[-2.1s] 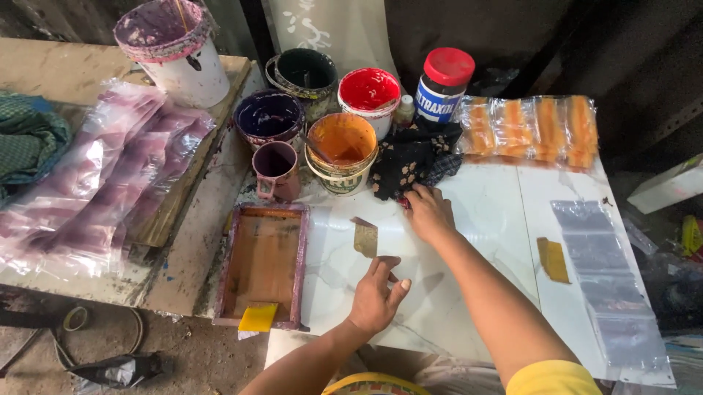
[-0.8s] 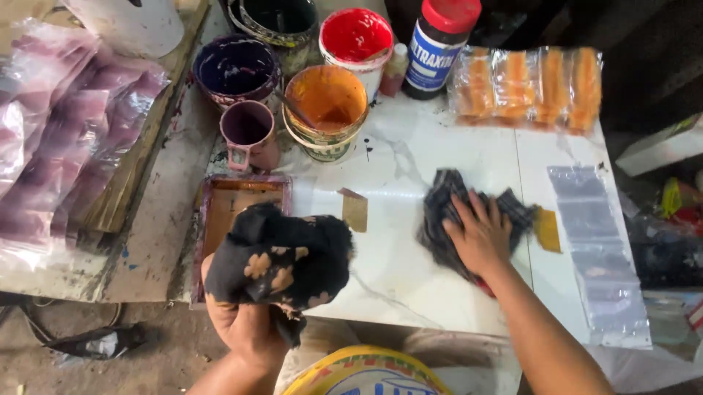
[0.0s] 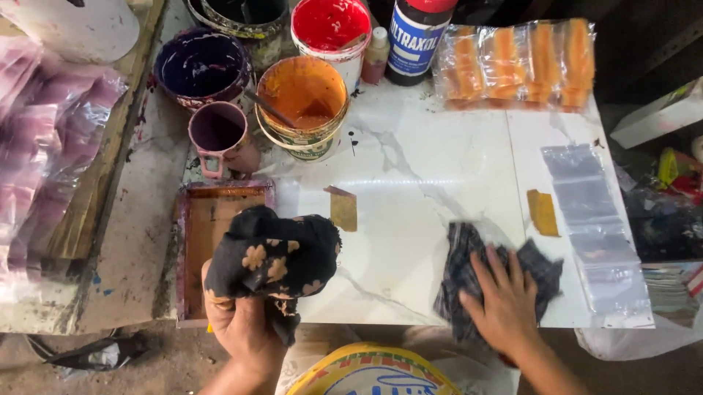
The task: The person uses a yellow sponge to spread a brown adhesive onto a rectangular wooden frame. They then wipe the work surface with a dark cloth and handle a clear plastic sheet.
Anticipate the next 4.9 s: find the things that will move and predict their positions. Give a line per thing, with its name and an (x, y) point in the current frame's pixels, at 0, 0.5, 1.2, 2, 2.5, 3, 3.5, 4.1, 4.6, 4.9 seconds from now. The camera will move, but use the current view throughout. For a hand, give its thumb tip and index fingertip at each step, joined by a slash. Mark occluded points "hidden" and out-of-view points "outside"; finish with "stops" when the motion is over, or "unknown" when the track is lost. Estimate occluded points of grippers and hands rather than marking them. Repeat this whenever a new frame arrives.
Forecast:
black floral cloth: (272, 259) (280, 253) (275, 253) (295, 244) (304, 237) (315, 238) (338, 217) (376, 116) stops
dark plaid cloth: (492, 280) (399, 240) (374, 251) (492, 242) (425, 161) (395, 139) (384, 115) (421, 108) stops
left hand: (249, 284)/(243, 266) (261, 269)/(254, 251) (268, 278)/(245, 250) (283, 264)/(278, 253) (292, 249)/(287, 237) (305, 250)/(300, 247) (331, 224)/(328, 216) (410, 202)/(385, 160) (391, 250)/(378, 219) (390, 250)/(378, 220)
right hand: (461, 291)/(474, 254) (341, 282)/(356, 234) (320, 293)/(336, 287) (452, 245)/(463, 224) (380, 158)/(400, 128) (398, 187)/(398, 165) (372, 163)/(382, 128) (507, 340)/(521, 319) (654, 276)/(691, 268) (623, 272)/(645, 273)

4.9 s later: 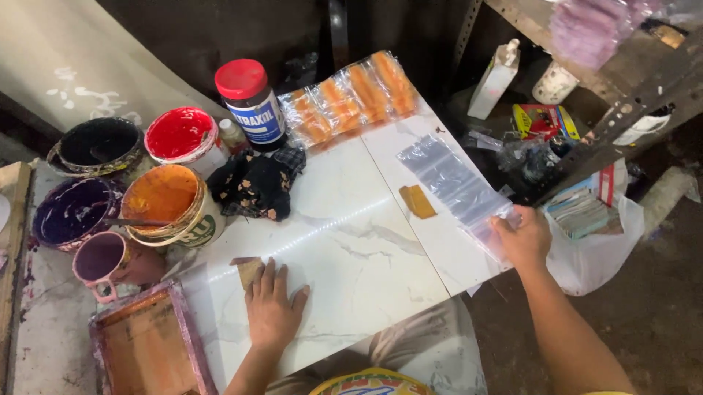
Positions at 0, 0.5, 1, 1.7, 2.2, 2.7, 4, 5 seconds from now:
clear plastic sheet: (459, 195) (468, 197) (475, 198) (476, 195) (447, 186) (381, 285) (338, 282) (299, 268)
left hand: (303, 289)/(283, 268) (303, 289)/(285, 269) (304, 290)/(285, 270) (292, 208)/(280, 194) (386, 242)/(396, 240) (341, 236)/(338, 232) (255, 286)/(250, 313) (242, 303)/(225, 294)
right hand: (496, 218)/(514, 211) (517, 216)/(523, 216) (533, 202)/(530, 206) (543, 207)/(544, 195) (485, 227)/(490, 192) (433, 340)/(435, 333) (415, 233)/(414, 246) (532, 196)/(535, 188)

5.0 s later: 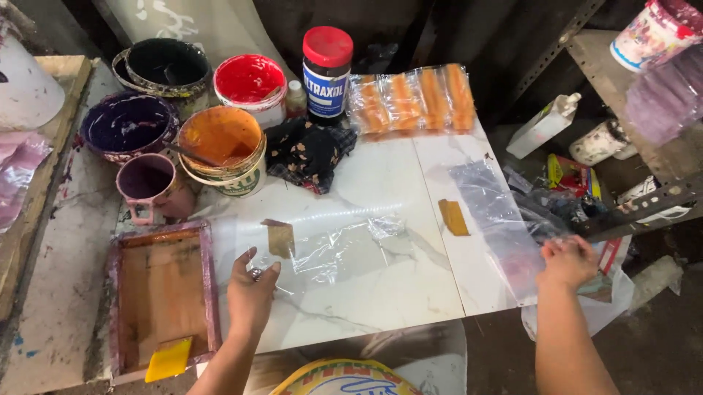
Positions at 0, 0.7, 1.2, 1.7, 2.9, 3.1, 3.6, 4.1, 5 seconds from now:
clear plastic sheet: (335, 247) (341, 249) (339, 251) (351, 251) (348, 246) (349, 250) (353, 251) (352, 226) (369, 263)
left hand: (275, 265)/(256, 251) (277, 265)/(255, 249) (274, 266)/(273, 264) (300, 281)/(297, 273) (306, 266)/(315, 260) (309, 278)/(317, 269) (321, 294)/(328, 280) (366, 319)/(369, 286) (310, 255)/(323, 237)
right hand: (567, 243)/(573, 237) (543, 276)/(550, 274) (520, 282)/(549, 277) (358, 299)/(340, 255) (346, 302)/(341, 282) (332, 310)/(325, 296) (326, 313)/(323, 289) (367, 278)/(376, 212) (374, 319)/(370, 270)

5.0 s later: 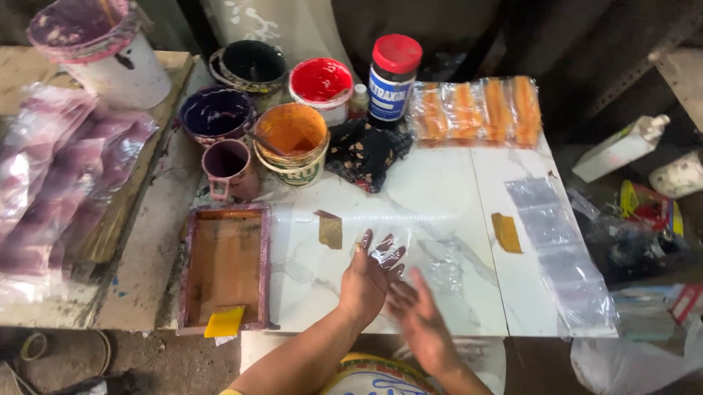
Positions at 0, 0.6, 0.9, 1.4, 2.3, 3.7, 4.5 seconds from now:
clear plastic sheet: (412, 261) (384, 264) (384, 262) (398, 251) (410, 234) (410, 270) (413, 259)
left hand: (357, 245)/(369, 231) (328, 256)/(345, 239) (317, 254)/(336, 235) (307, 242)/(321, 233) (408, 283)/(417, 290) (311, 249)/(309, 235) (345, 236)/(343, 238)
right hand: (412, 314)/(412, 269) (432, 290)/(437, 254) (446, 287)/(450, 254) (468, 285)/(475, 254) (461, 286)/(476, 255) (493, 282)/(506, 268) (479, 241)/(491, 236)

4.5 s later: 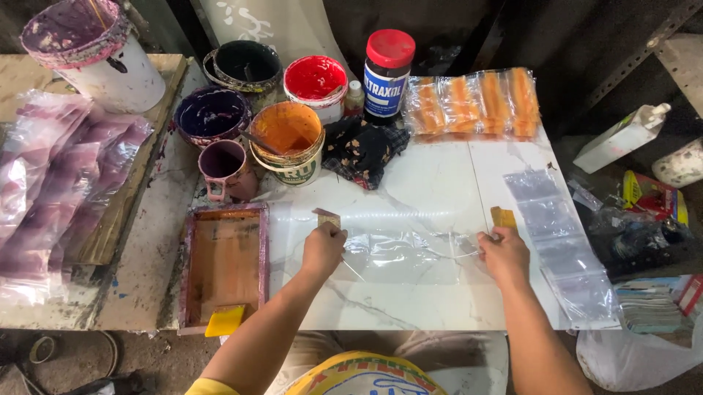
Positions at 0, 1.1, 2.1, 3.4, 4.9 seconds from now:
clear plastic sheet: (412, 256) (401, 258) (400, 265) (398, 267) (398, 260)
left hand: (343, 235)/(341, 237) (329, 240)/(325, 247) (326, 266)/(324, 262) (327, 250)/(319, 248) (319, 263)/(312, 254)
right hand: (478, 236)/(490, 231) (476, 241)/(473, 251) (474, 278)/(480, 263) (470, 248)/(481, 247) (476, 266)/(488, 244)

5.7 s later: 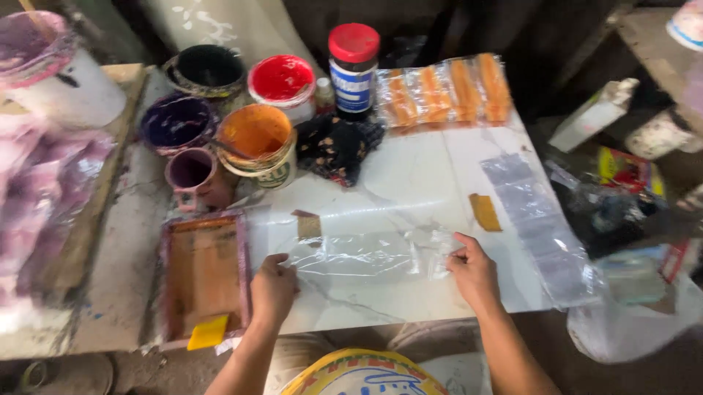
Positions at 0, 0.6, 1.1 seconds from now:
left hand: (289, 269)/(288, 257) (297, 254)/(288, 243) (295, 252)/(286, 246)

